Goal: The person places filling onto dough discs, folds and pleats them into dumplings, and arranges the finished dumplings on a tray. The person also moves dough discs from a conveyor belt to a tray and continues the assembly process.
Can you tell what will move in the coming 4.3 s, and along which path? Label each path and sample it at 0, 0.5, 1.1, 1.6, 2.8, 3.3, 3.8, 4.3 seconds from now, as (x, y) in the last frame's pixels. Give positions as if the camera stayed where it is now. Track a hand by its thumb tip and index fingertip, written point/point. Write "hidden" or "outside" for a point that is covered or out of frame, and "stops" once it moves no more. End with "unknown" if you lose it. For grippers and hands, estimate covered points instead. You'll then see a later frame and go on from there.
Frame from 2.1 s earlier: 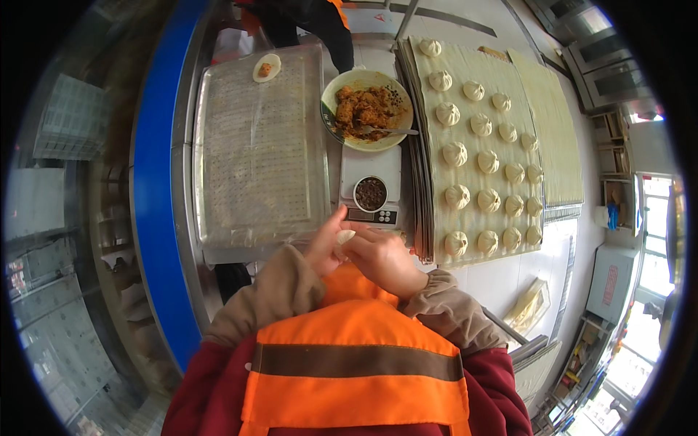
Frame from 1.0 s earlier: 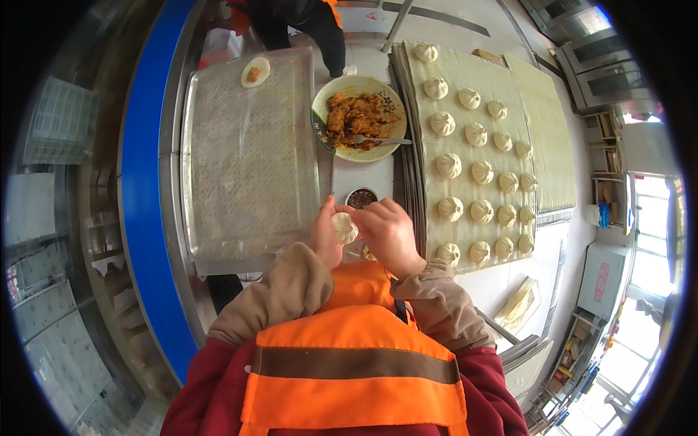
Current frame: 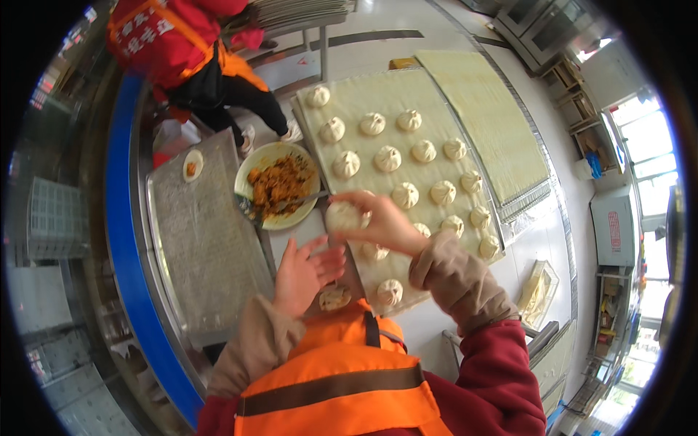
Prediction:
pleated white dumpling: (346, 217) (443, 113) stops
dumpling wrapper with orange filling: (193, 166) (193, 166) (193, 166) (194, 162) (247, 324) (239, 338) (245, 339) (250, 339)
left hand: (290, 240)/(325, 241) (245, 293)/(259, 291) (190, 215)/(188, 214) (211, 170)/(196, 166) (241, 302)/(250, 281) (257, 310)/(260, 297) (261, 311)/(265, 297) (262, 307)/(269, 298)
right hand: (342, 240)/(338, 200) (432, 117)/(445, 106) (450, 105)/(459, 106) (393, 155)/(394, 155) (283, 280)/(281, 284) (270, 316)/(270, 305) (266, 308)/(269, 297) (273, 313)/(270, 305)

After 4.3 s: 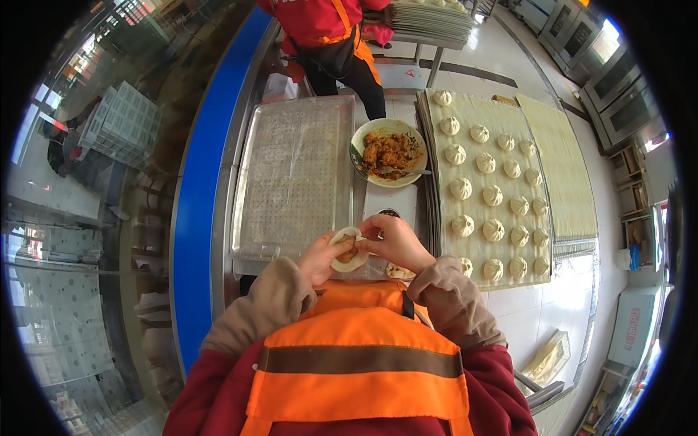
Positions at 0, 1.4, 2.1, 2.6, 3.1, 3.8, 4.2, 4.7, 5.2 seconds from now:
dumpling wrapper with orange filling: (348, 249) (335, 234) (340, 232) (343, 232) (347, 231) (354, 216) (349, 221) (345, 230) (330, 236)
left hand: (350, 240)/(357, 236) (349, 243)/(355, 227) (346, 232)/(358, 224) (353, 243)/(363, 232) (349, 232)/(363, 227) (342, 186)/(374, 195) (339, 197)/(368, 210) (344, 198)/(372, 216) (336, 198)/(372, 228)
right hand: (364, 245)/(363, 237) (353, 244)/(356, 236) (356, 241)/(358, 235) (355, 235)/(355, 229) (356, 235)/(360, 230) (367, 217)/(374, 209) (368, 227)/(373, 222) (367, 229)/(367, 223) (365, 236)/(362, 230)

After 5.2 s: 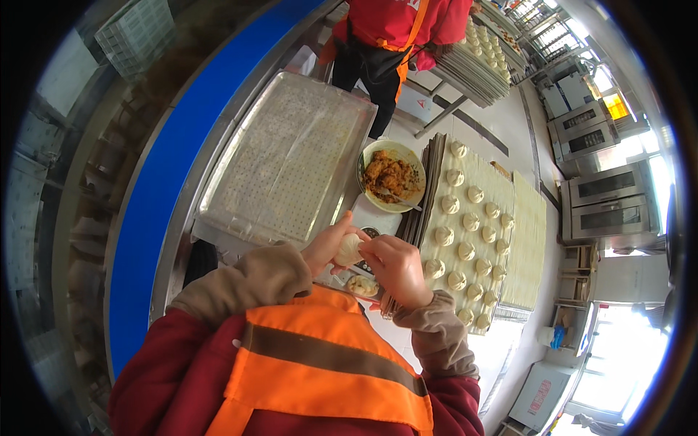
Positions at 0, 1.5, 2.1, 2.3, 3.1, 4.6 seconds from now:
dumpling wrapper with orange filling: (348, 250) (358, 270) (354, 263) (351, 276) (334, 284) (373, 254)
left hand: (347, 206)/(366, 246) (359, 235)/(370, 258) (345, 228)/(365, 254) (355, 227)/(370, 262) (334, 257)/(341, 288) (355, 223)/(373, 249)
right hand: (366, 254)/(366, 249) (361, 275)/(368, 276) (358, 274)/(361, 268) (358, 281)/(364, 276) (336, 302)/(336, 293) (374, 266)/(381, 259)

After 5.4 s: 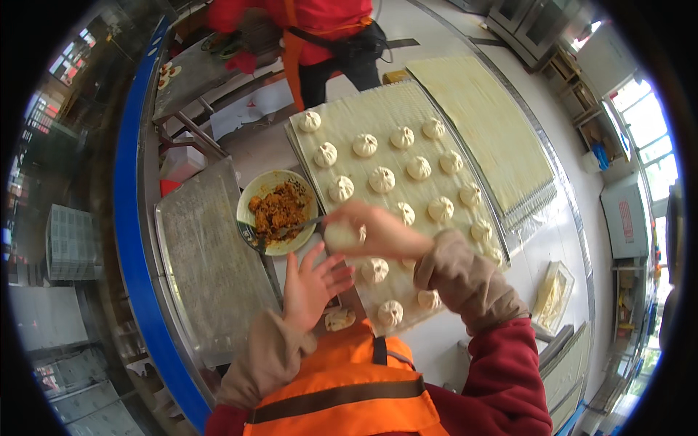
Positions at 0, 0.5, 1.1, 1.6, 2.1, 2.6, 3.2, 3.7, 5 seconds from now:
dumpling wrapper with orange filling: (344, 234) (350, 112) stops
left hand: (287, 255)/(323, 249) (242, 328)/(259, 320) (247, 328)/(264, 321) (249, 323)/(267, 317) (251, 327)/(268, 321) (257, 323)/(274, 316) (289, 321)/(293, 317) (345, 351)/(339, 343) (371, 349)/(374, 345)
right hand: (343, 245)/(331, 218) (344, 123)/(351, 99) (345, 112)/(349, 103) (363, 158)/(352, 143) (398, 146)/(393, 126) (333, 155)/(328, 132) (346, 354)/(346, 349) (368, 313)/(370, 308) (386, 315)/(386, 308)

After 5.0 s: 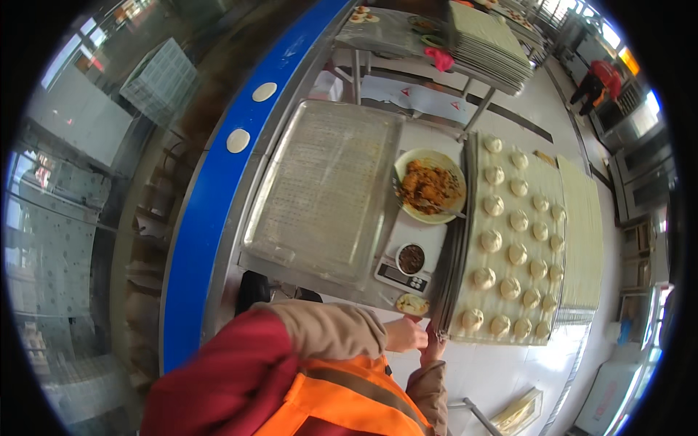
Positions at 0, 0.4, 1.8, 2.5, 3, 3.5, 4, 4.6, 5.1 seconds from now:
flat dough disc: (238, 141) (238, 141) (338, 223) (395, 235) stops
flat dough disc: (264, 92) (264, 92) (274, 240) (362, 265) (404, 266) (401, 262) (409, 268) stops
small white bowl of dark seasoning: (411, 258) (411, 258) (411, 258) (425, 251) (433, 239) stops
filling-stained dough lump: (411, 305) (411, 305) (411, 305) (411, 305) (411, 305) (411, 305) (410, 305) (408, 304) (400, 296)
left hand: (415, 347)/(418, 346) (248, 185)/(242, 180) (273, 238)/(274, 233) (363, 255)/(363, 252) (399, 267)/(402, 254) (368, 234)/(368, 223) (356, 242)/(358, 233) (332, 247)/(335, 241) (339, 257)/(343, 251)
right hand: (429, 330)/(432, 324) (395, 321)/(398, 319) (338, 223)/(344, 213) (434, 256)/(437, 253) (422, 285)/(432, 281) (405, 268)/(414, 268) (425, 268)/(431, 266) (412, 312)/(423, 311) (394, 295)/(406, 299)

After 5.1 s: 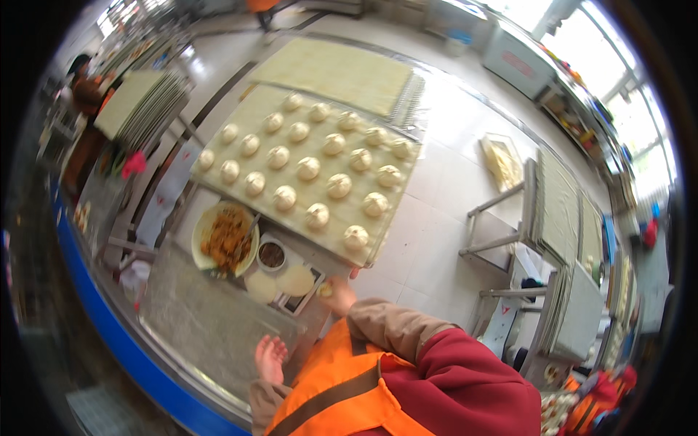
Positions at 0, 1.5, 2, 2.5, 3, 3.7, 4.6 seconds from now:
filling-stained dough lump: (325, 290) (520, 114) (493, 54) (472, 17) hidden hidden hidden
left hand: (271, 342)/(268, 335) (474, 93)/(473, 94) (421, 67)/(417, 70) (467, 73)/(465, 75) (501, 105)/(500, 108) (497, 140)/(496, 143) (372, 388)/(366, 385)
right hand: (322, 297)/(330, 283) (518, 118)/(516, 121) (494, 56)/(491, 58) (477, 30)/(479, 35) (445, 51)/(443, 53) (442, 120)/(438, 121) (391, 293)/(385, 296)

